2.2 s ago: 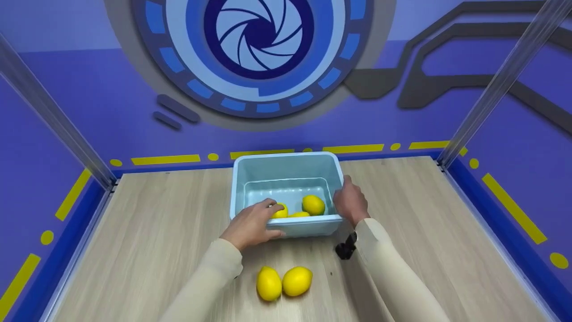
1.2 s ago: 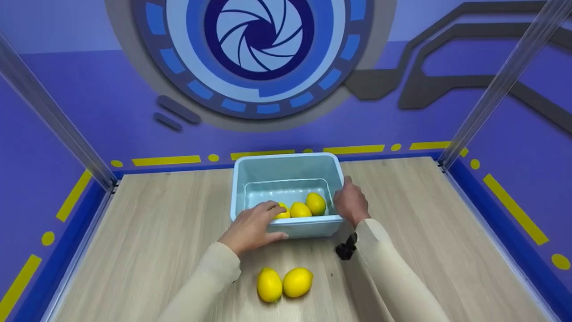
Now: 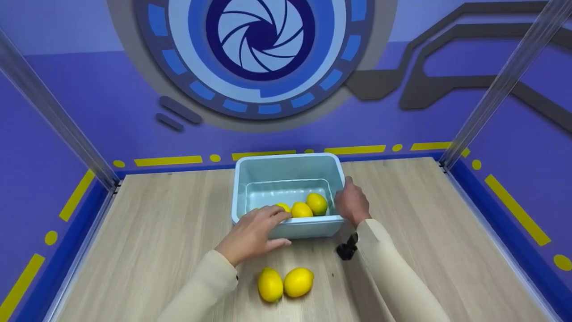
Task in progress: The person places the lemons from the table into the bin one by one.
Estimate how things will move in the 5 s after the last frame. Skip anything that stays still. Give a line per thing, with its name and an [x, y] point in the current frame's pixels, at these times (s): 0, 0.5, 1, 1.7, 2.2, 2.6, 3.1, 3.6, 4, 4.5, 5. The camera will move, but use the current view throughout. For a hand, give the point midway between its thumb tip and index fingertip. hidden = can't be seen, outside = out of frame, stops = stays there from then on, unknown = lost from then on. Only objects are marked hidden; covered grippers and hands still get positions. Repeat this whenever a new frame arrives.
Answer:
left hand: [295, 232] [293, 235] [294, 238] [295, 246] [293, 251] [295, 259] [297, 264] [299, 270] [300, 275] [303, 278] [308, 281]

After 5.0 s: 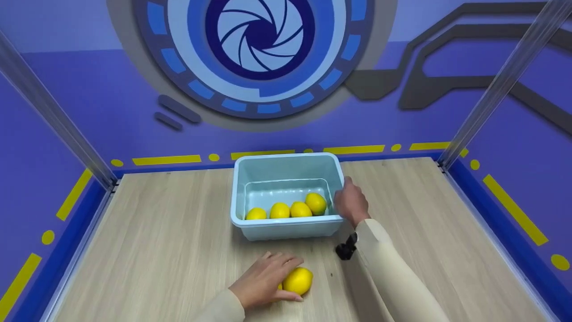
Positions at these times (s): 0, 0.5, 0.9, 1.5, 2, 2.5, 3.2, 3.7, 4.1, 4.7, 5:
yellow lemon: [298, 281] [298, 281] [297, 281] [300, 279] [301, 275] [303, 273] [302, 271] [301, 269] [300, 266] stops
left hand: [307, 280] [308, 281] [308, 282] [310, 281] [311, 276] [313, 274] [311, 272] [311, 270] stops

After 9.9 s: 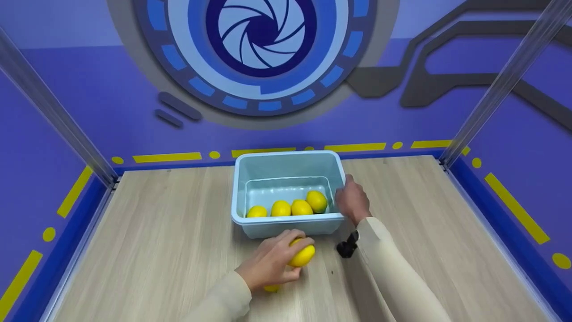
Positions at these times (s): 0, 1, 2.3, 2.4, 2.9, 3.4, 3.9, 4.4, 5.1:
yellow lemon: [301, 253] [299, 247] [297, 236] [296, 235] [295, 231] [293, 226] [292, 221] [289, 215] [286, 208]
left hand: [313, 257] [310, 252] [307, 240] [307, 239] [306, 234] [304, 228] [304, 224] [301, 218] [298, 210]

